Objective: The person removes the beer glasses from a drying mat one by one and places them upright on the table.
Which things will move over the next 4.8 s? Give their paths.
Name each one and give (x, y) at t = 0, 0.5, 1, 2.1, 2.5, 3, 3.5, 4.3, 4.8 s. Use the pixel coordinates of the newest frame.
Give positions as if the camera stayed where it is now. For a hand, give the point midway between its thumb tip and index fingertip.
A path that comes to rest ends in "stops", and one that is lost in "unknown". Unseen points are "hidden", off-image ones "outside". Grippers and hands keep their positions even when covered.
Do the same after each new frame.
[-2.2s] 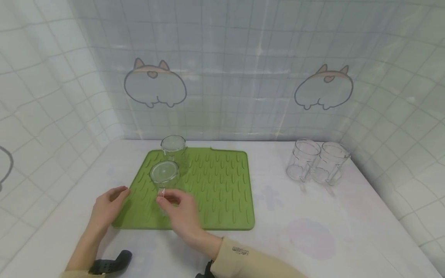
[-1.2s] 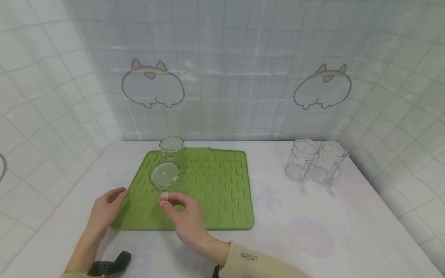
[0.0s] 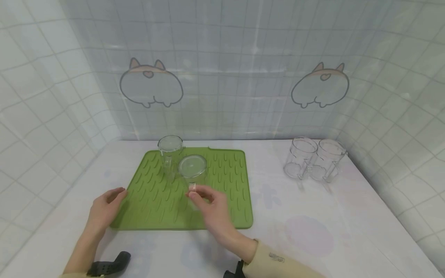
clear glass beer mug: (193, 174) (209, 173) (228, 173) (257, 170) (258, 170) (256, 170) (256, 171) (254, 173) (249, 177)
left hand: (114, 190) (114, 190) (114, 190) (116, 189) (117, 189) (122, 187) (136, 186) (199, 189) (214, 190)
right hand: (180, 193) (197, 192) (216, 192) (250, 189) (251, 188) (250, 190) (249, 191) (246, 195) (242, 198)

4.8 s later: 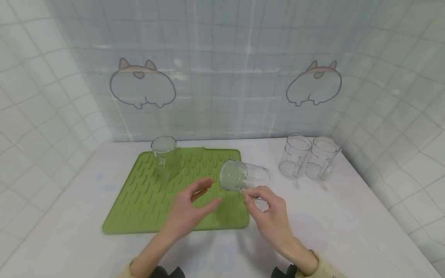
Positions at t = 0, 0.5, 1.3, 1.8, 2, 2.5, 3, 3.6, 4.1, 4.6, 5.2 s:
clear glass beer mug: (244, 177) (239, 183) (235, 183) (235, 184) (234, 184) (232, 186) (229, 184) (225, 178) (224, 177) (226, 176) (230, 177)
left hand: (209, 191) (213, 189) (211, 190) (210, 190) (209, 190) (205, 188) (202, 187) (196, 183) (195, 182) (198, 184) (206, 190)
right hand: (238, 199) (232, 205) (227, 211) (224, 214) (223, 214) (229, 206) (239, 196) (240, 193) (237, 199) (242, 193) (248, 188)

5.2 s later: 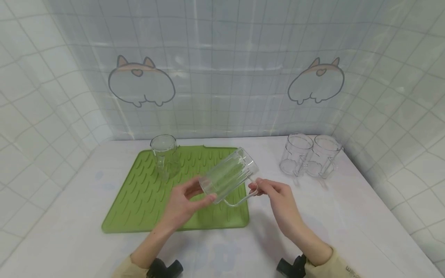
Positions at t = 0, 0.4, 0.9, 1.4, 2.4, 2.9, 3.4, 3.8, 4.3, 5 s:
clear glass beer mug: (229, 175) (232, 178) (232, 181) (231, 182) (238, 179) (245, 179) (255, 180) (266, 179) (297, 178) (331, 180)
left hand: (205, 189) (211, 197) (212, 200) (213, 203) (165, 190) (115, 188) (97, 194) (102, 195) stops
right hand: (248, 186) (251, 188) (252, 190) (244, 195) (243, 196) (250, 196) (261, 199) (276, 196) (309, 192) (347, 195)

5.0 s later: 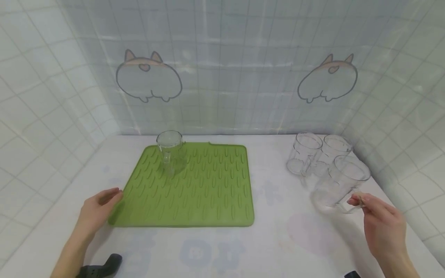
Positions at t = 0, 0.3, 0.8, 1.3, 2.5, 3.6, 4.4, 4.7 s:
clear glass beer mug: (341, 181) (346, 184) (351, 185) (353, 185) hidden (354, 185) stops
right hand: (358, 198) (365, 198) (369, 197) (371, 198) unknown

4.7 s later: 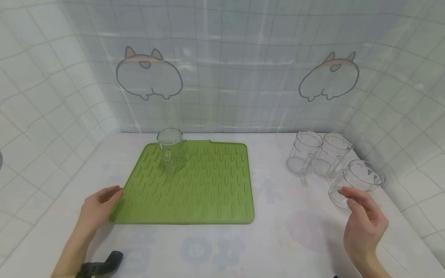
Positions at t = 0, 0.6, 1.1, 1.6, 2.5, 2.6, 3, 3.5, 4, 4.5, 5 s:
right hand: (345, 194) (290, 188) (245, 189) (208, 179) (182, 167) (180, 167) (172, 164) (164, 160) (158, 158) stops

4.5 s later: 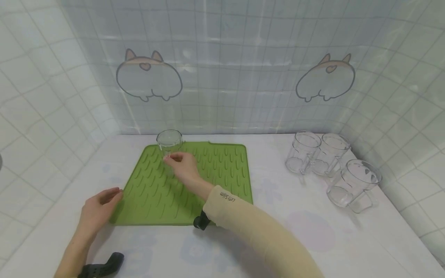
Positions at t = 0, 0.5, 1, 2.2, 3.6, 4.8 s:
clear glass beer mug: (171, 148) (172, 149) (171, 149) (173, 149) (194, 153) (230, 157)
right hand: (157, 158) (156, 157) (155, 159) (159, 161) (185, 165) (223, 169)

